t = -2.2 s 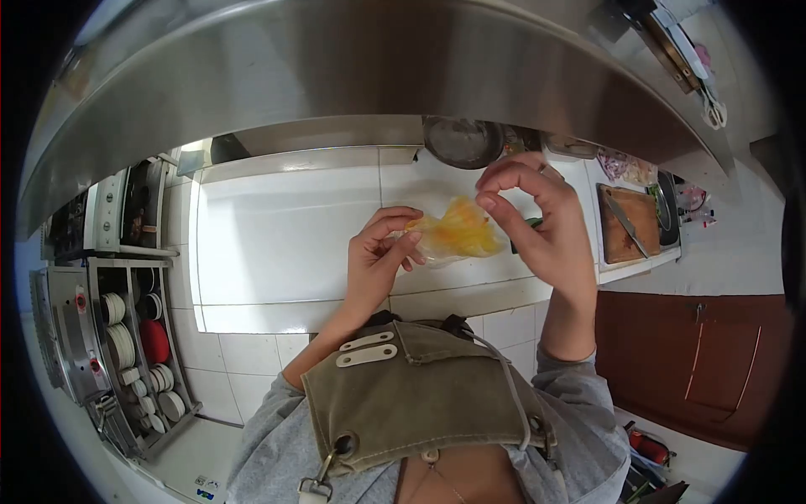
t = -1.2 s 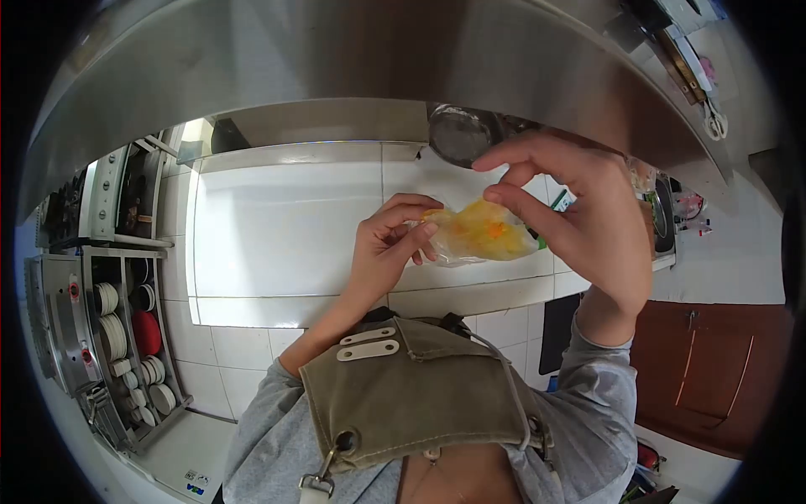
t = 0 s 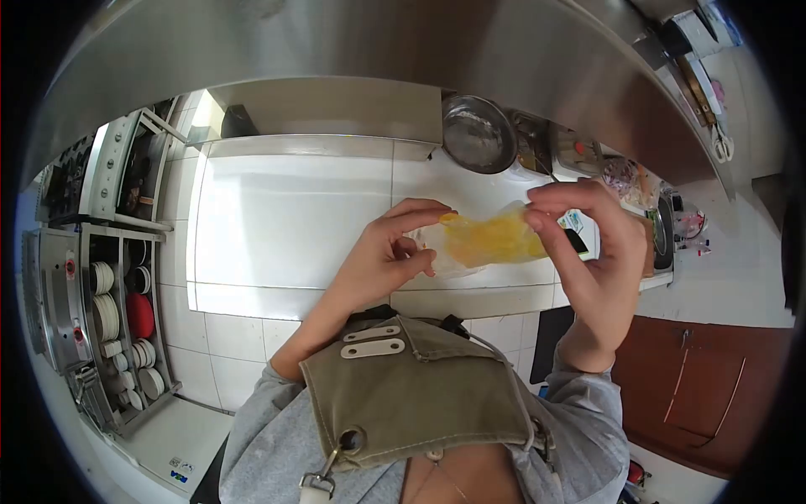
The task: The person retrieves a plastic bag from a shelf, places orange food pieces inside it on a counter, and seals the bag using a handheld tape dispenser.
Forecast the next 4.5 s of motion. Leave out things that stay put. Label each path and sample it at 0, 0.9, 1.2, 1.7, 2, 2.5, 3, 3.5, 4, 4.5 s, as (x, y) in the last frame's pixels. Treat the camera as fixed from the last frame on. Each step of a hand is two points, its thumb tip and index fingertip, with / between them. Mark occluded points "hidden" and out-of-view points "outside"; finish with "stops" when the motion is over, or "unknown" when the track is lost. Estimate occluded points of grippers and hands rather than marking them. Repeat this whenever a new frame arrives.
yellow-stained crumpled plastic bag: (494, 238) (469, 266) (473, 264) (456, 240) (468, 207) (505, 185) (517, 215) (605, 283) (628, 339) hidden
clear plastic bag of orange food pieces: (442, 262) (442, 284) (444, 282) (445, 273) (446, 268) (449, 266) (467, 288) (486, 299) (527, 317) (486, 365)
left hand: (428, 253)/(453, 215) (433, 270)/(454, 232) (428, 274)/(451, 234) (423, 257)/(440, 215) (428, 256)/(436, 222) (429, 253)/(440, 209) (443, 281)/(461, 234) (467, 306)/(482, 262) (518, 322)/(518, 276) (487, 380)/(467, 338)
right hand: (536, 219)/(539, 194) (501, 254)/(497, 244) (538, 253)/(545, 244) (494, 290)/(503, 242) (481, 254)/(487, 245) (500, 247)/(505, 236) (532, 246)/(522, 239) (623, 298)/(615, 278) (621, 349)/(619, 345) (558, 288)/(552, 282)

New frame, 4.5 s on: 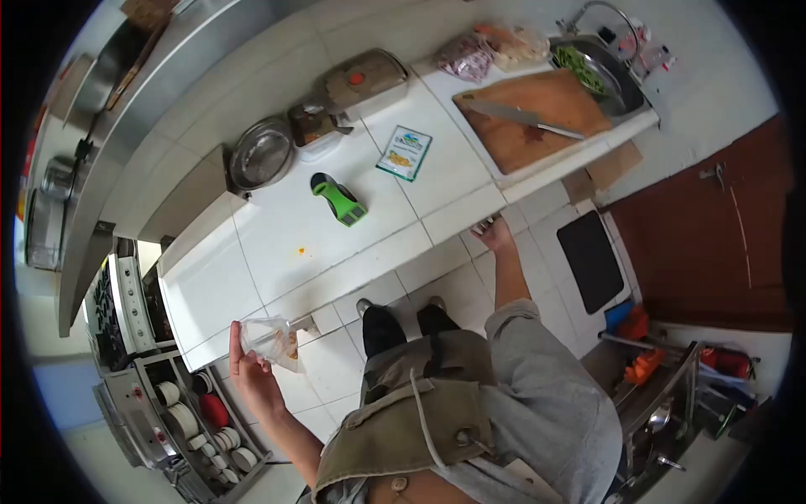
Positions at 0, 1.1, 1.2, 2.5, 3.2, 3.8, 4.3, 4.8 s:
clear plastic bag of orange food pieces: (273, 341) (250, 350) (246, 351) (248, 292) (240, 290) stops
green and black knife sharpener: (338, 199) (338, 199) (338, 199) (359, 170) (187, 275) (186, 268) (218, 270) (215, 264)
left hand: (256, 353)/(237, 322) (232, 361)/(212, 338) (228, 360)/(209, 337) (232, 301)/(222, 286) (232, 300)/(222, 300) stops
right hand: (492, 211)/(485, 209) (399, 254)/(375, 356) (345, 255)/(300, 341) (334, 167)/(363, 151) (175, 267)/(178, 262) (175, 265)/(179, 258) (207, 272)/(208, 268) (205, 264)/(209, 261)

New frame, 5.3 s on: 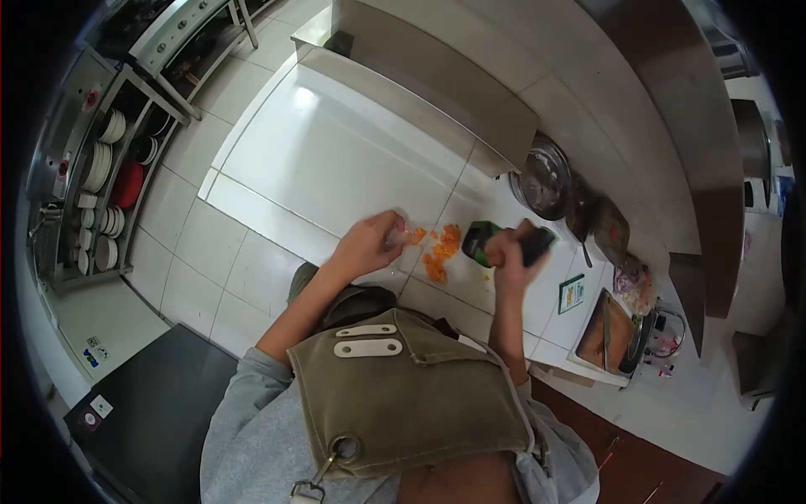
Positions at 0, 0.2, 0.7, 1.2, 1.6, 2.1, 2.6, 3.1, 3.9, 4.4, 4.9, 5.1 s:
green and black knife sharpener: (499, 244) (480, 243) (497, 250) (494, 254) (473, 235) (500, 251) (494, 276) (478, 291) (466, 274) (493, 277) (477, 279) (475, 281)
right hand: (502, 234)/(511, 243) (478, 232)/(487, 240) (492, 241)/(502, 251) (495, 241)/(505, 247) (460, 228)/(473, 233) (490, 242)/(501, 246) (487, 275)/(495, 285) (475, 293)/(487, 304) (452, 269)/(463, 272) (491, 268)/(496, 279) (469, 268)/(474, 272) (467, 276)/(473, 286)

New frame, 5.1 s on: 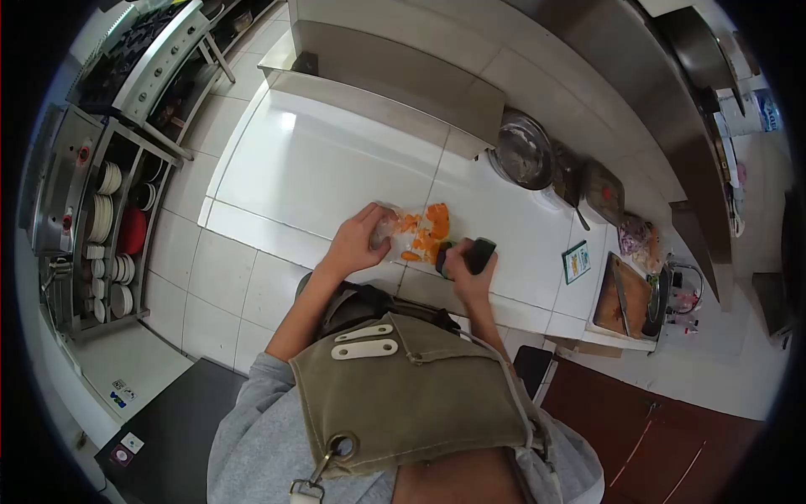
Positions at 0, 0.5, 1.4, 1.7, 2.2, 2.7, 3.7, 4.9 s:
green and black knife sharpener: (463, 257) (466, 251) (458, 256) (466, 261) (464, 255) (467, 253) (430, 210) (431, 214)
left hand: (386, 242)/(391, 221) (397, 245)/(409, 215) (398, 250)/(412, 217) (396, 249)/(412, 217) (398, 250)/(413, 217) (398, 253)/(413, 219) (394, 257)/(394, 219) (393, 257)/(384, 220)
right hand: (454, 253)/(462, 262) (453, 255)/(463, 263) (444, 249)/(454, 256) (449, 263)/(463, 268) (458, 248)/(467, 262) (455, 246)/(462, 256) (418, 196)/(427, 208) (421, 207)/(432, 216)

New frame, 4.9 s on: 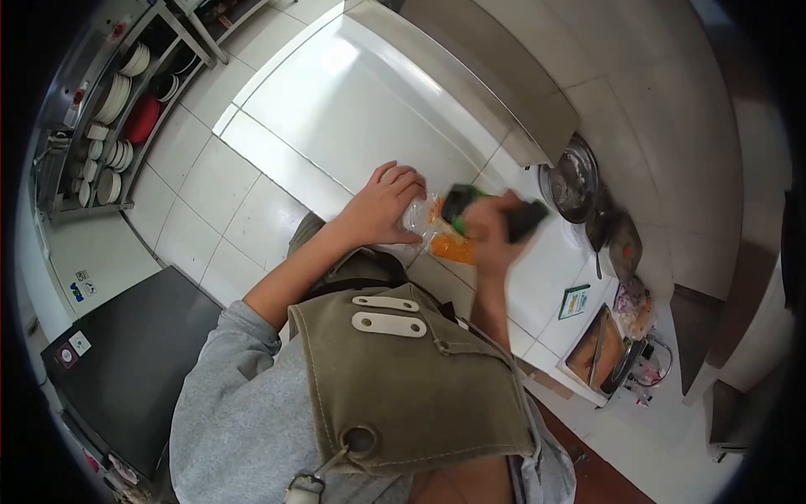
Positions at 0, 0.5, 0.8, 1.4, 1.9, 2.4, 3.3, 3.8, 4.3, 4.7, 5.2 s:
clear plastic bag of orange food pieces: (438, 231) (437, 232) (433, 234) (439, 228) (434, 225) (435, 225) (419, 186) (422, 187) (423, 186) hidden hidden
green and black knife sharpener: (485, 214) (471, 204) (469, 211) (486, 222) (482, 219) (480, 214) (472, 175) (471, 176) (478, 172) (461, 164) (466, 165)
left hand: (417, 237)/(422, 197) (415, 237)/(424, 192) (414, 237)/(424, 193) (417, 235)/(424, 191) (417, 238)/(424, 194) (416, 237)/(424, 191) (389, 197)/(391, 150) stops
right hand: (477, 202)/(484, 217) (458, 197)/(466, 211) (463, 200)/(470, 216) (479, 212)/(492, 228) (477, 212)/(485, 227) (477, 204)/(485, 216) (463, 169)/(474, 185) (461, 163)/(468, 177) (457, 163)/(468, 179) (454, 155)/(466, 167) (458, 153)/(469, 171)

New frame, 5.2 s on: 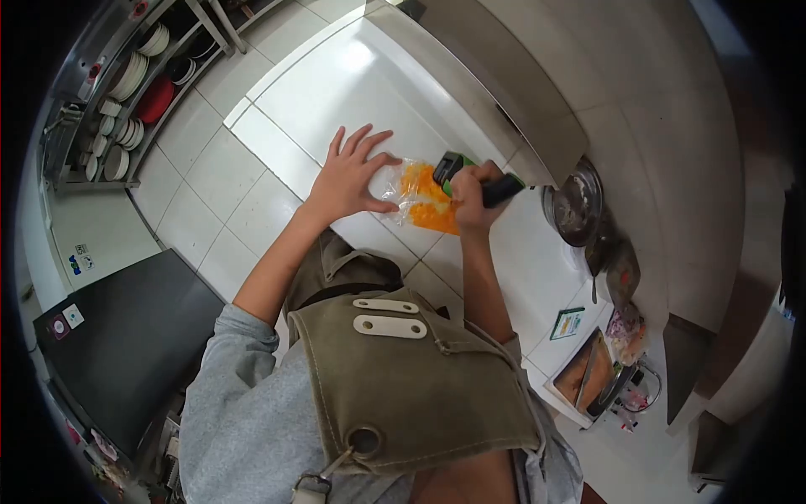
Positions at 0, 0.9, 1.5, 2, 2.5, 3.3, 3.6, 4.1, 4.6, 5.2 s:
clear plastic bag of orange food pieces: hidden (404, 193) (398, 192) (438, 178) (417, 150) (424, 186) (424, 186) (424, 186) (424, 186) (414, 195)
green and black knife sharpener: (471, 181) (439, 185) (427, 179) (547, 248) (536, 264) (518, 246) (516, 247) (504, 247) (512, 234) (472, 210)
right hand: (464, 170)/(473, 188) (424, 176)/(433, 188) (405, 170)/(410, 178) (577, 253)/(574, 270) (555, 269)/(554, 287) (535, 247)/(537, 264) (537, 248)/(539, 264) (528, 244)/(530, 257) (537, 226)/(536, 243) (473, 196)/(482, 212)

